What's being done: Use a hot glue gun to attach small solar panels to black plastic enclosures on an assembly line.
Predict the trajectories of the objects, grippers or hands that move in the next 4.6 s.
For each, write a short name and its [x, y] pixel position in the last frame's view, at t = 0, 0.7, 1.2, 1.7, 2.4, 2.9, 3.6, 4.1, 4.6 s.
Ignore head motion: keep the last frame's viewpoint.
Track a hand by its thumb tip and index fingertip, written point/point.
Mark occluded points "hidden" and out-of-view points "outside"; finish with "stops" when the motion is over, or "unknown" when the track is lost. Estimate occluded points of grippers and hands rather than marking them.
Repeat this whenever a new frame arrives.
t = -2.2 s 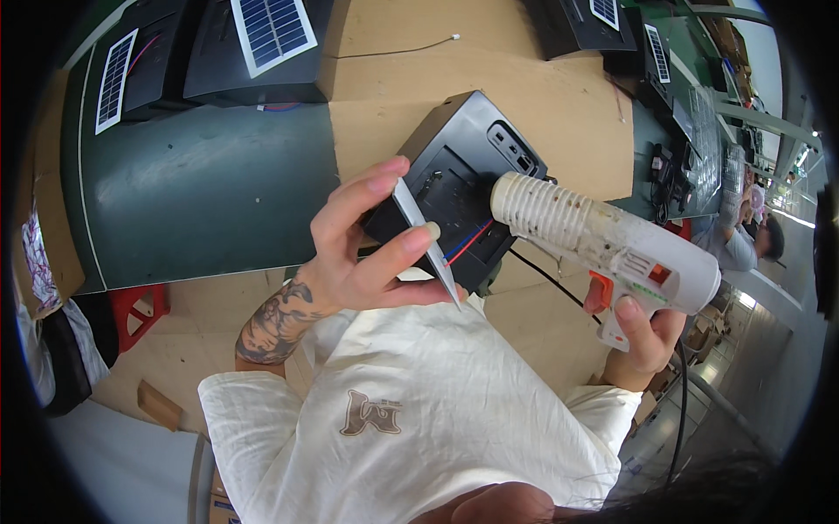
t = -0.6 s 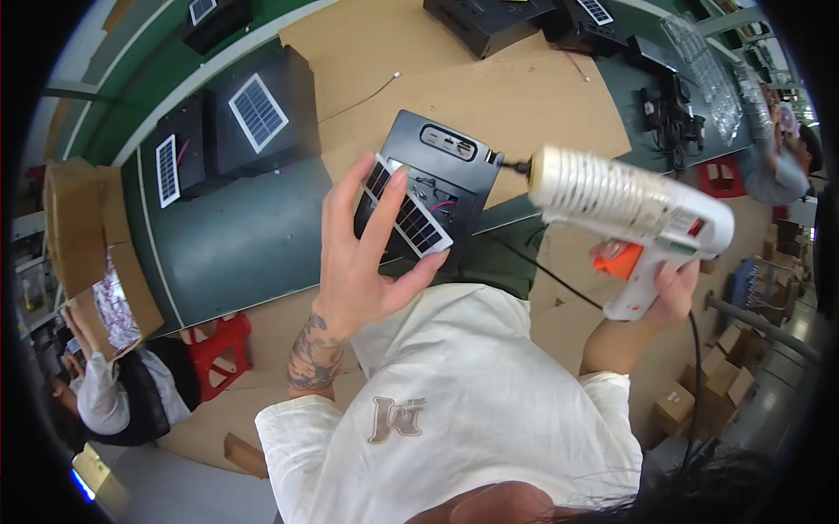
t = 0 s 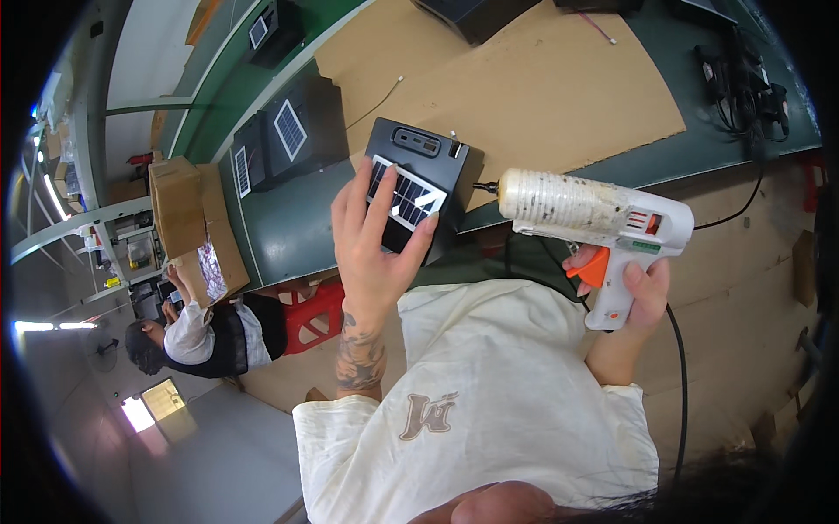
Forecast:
white hot glue gun: [606, 223] [593, 223] [603, 218] [642, 164] [697, 93] [615, 113] [533, 74] [574, 89] [599, 100]
black plastic enclosure: [419, 187] [419, 187] [415, 193] [424, 188] [407, 147] [422, 152] [459, 177] [458, 193] [427, 177]
left hand: [426, 222]/[393, 170] [412, 260]/[392, 212] [423, 276]/[425, 219] [450, 260]/[435, 214] [337, 161]/[381, 134] [354, 162]/[404, 136] [384, 170]/[451, 157] [384, 186]/[437, 171] [370, 189]/[422, 167]
right hand: [635, 263]/[607, 215] [618, 264]/[592, 221] [628, 267]/[604, 222] [659, 213]/[631, 176] [691, 151]/[682, 105] [637, 124]/[638, 161] [486, 143]/[503, 135] [474, 31]/[456, 54] [603, 173]/[650, 133]

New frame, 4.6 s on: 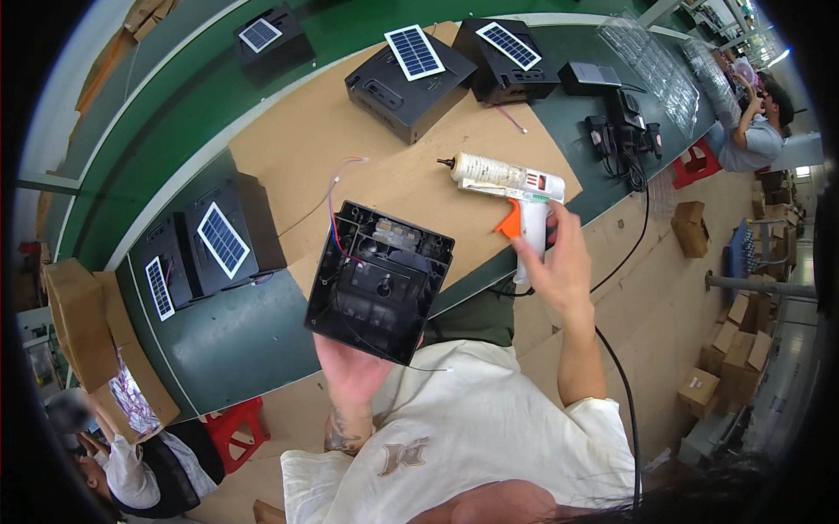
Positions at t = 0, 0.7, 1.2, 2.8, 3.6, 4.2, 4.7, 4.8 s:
black plastic enclosure: [380, 282] [378, 263] [362, 251] stops
black plastic enclosure: [273, 50] [273, 50] [273, 50] [296, 144] stops
left hand: [319, 302]/[364, 270] [312, 288]/[363, 254] [287, 282]/[341, 261] [333, 112]/[300, 77] unknown
right hand: [524, 242]/[556, 201] [532, 230]/[575, 190] [486, 386]/[476, 367] [480, 313]/[470, 317] [487, 324]/[477, 324] [490, 339]/[479, 339] [490, 329]/[479, 332] [489, 328]/[478, 332]

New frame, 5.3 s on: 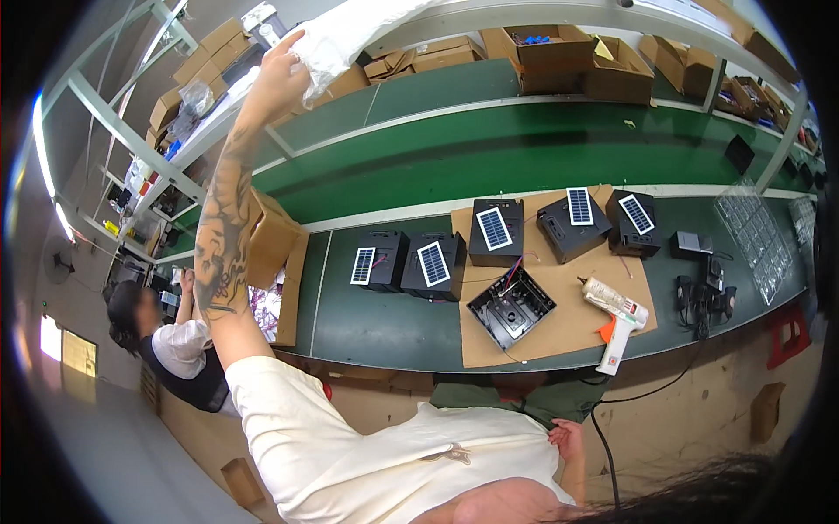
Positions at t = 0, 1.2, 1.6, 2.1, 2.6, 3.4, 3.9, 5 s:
translucent glue stick: hidden [289, 105] [309, 78] [311, 66] [287, 152] [661, 365] [586, 373] [558, 365]
translucent glue stick: hidden hidden hidden hidden [272, 150] [262, 212] [289, 157] [355, 229]
left hand: [305, 67]/[306, 63] [281, 117]/[283, 119] [301, 85]/[302, 76] [311, 61]/[309, 49] [259, 212]/[256, 199] [270, 291]/[282, 279] [270, 233]/[285, 222] [334, 320]/[345, 310]
right hand: [562, 424]/[553, 423] [567, 424]/[558, 423] [565, 420]/[556, 419] [566, 421]/[557, 419] [534, 416]/[529, 412] [634, 378]/[623, 377] [580, 378]/[571, 378] [552, 388]/[543, 389]

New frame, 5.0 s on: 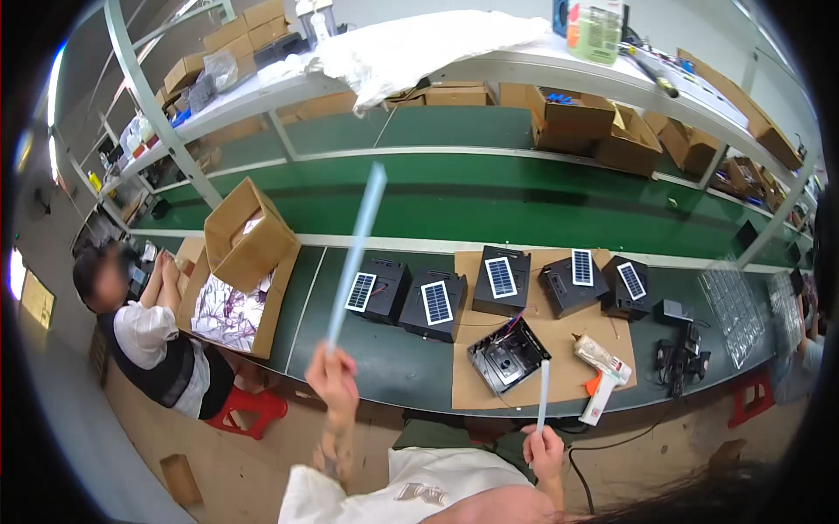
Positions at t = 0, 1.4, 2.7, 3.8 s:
white hot glue gun: [603, 365] [609, 376] [607, 382] [608, 388]
translucent glue stick: [541, 413] [627, 407] [630, 438] [625, 408]
left hand: [322, 352]/[333, 342] [602, 384]/[627, 355] [597, 397]/[623, 379] [606, 409]/[629, 392]
right hand: [534, 434]/[525, 434] [627, 413]/[631, 407] [623, 432]/[630, 418] [623, 417]/[626, 423]

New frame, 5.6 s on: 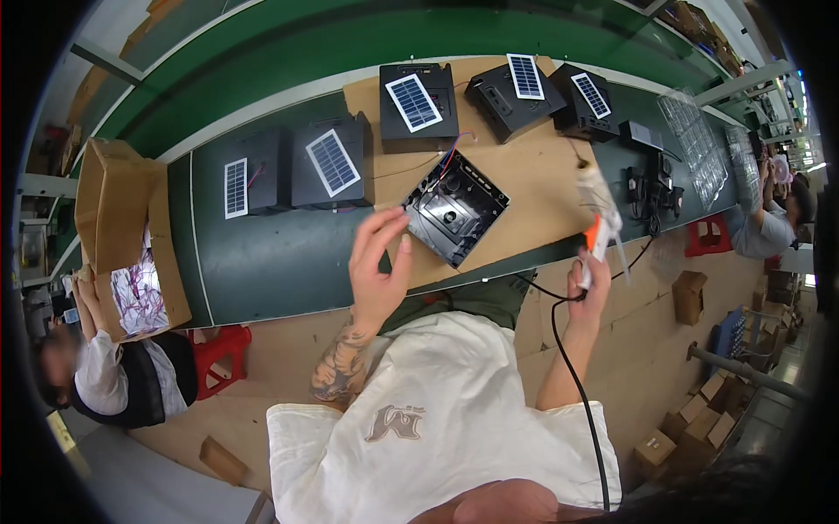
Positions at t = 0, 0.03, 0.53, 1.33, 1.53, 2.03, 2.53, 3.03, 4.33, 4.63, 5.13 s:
white hot glue gun: [600, 216] [608, 217] [590, 248] [530, 215] [519, 215] [519, 224] [523, 232] [528, 234] [571, 240] [610, 261] [593, 238]
black plastic enclosure: [455, 208] [455, 208] [455, 208] [455, 208] [455, 208] [455, 208] [455, 208] [455, 208] [480, 220] [480, 225] [433, 177]
translucent glue stick: [621, 258] [624, 256] [618, 269] [690, 216] [674, 182] [683, 230] [678, 274] [685, 286] [678, 217] [632, 295] [627, 267]
left hand: [407, 243]/[406, 220] [405, 235]/[407, 213] [456, 165]/[452, 146] [443, 169]/[445, 166] [445, 170]/[448, 168] [450, 169]/[455, 170] [452, 173]/[457, 171] [453, 173]/[457, 170] [447, 178]/[450, 164] [442, 231]/[434, 180] [385, 205]/[365, 122]
right hand: [590, 256]/[589, 245] [595, 260]/[594, 246] [578, 290]/[570, 260] [541, 256]/[534, 227] [531, 253]/[525, 234] [523, 263]/[523, 245] [523, 273]/[526, 260] [527, 280]/[530, 265] [571, 281]/[568, 259] [605, 296]/[597, 265] [593, 271]/[581, 241]

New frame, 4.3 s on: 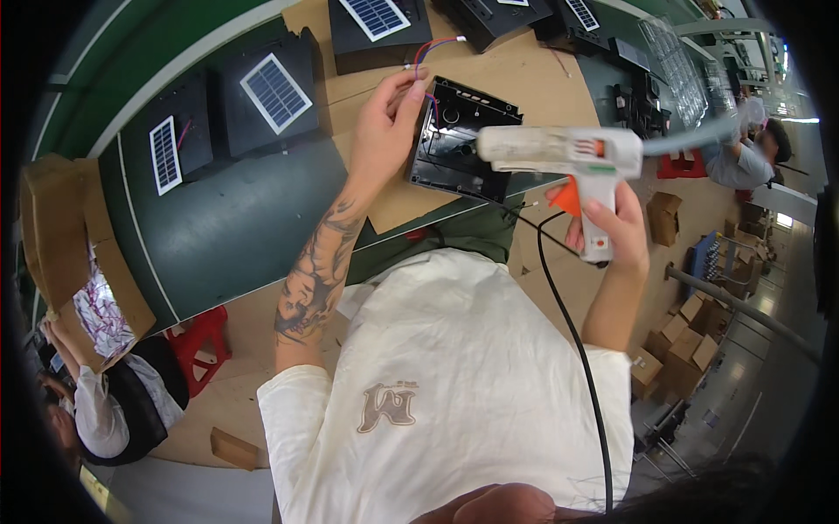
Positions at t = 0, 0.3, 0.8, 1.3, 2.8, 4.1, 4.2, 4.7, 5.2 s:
white hot glue gun: [572, 157] [608, 181] [586, 156] [558, 143] [571, 164] [567, 172] [568, 175] [563, 203] [546, 189]
black plastic enclosure: [465, 139] [467, 144] [421, 81] outside hidden hidden hidden hidden hidden
black plastic enclosure: [379, 30] [379, 30] [379, 30] [379, 30] [429, 185] [445, 160] stops
small white-framed solar panel: [375, 14] [375, 14] [375, 14] [375, 14] [415, 195] [454, 134] [460, 113] [444, 109] [460, 104]
translucent glue stick: [691, 138] [634, 218] [624, 188] [615, 182] [616, 210] [619, 214] [618, 217] [665, 219] [688, 229]
left hand: [418, 94]/[419, 79] [418, 157]/[402, 99] [349, 126]/[312, 29] outside [431, 234]/[453, 143] [444, 165]/[476, 138] [437, 133]/[468, 111] [416, 118]/[434, 93] [418, 117]/[435, 94]
right hand: [578, 204]/[568, 179] [606, 219]/[593, 186] [589, 192]/[572, 160] [564, 179]/[546, 151] [574, 203]/[558, 169] [573, 213]/[554, 183] [574, 216]/[556, 186] [575, 242]/[556, 197] [553, 234]/[543, 189]

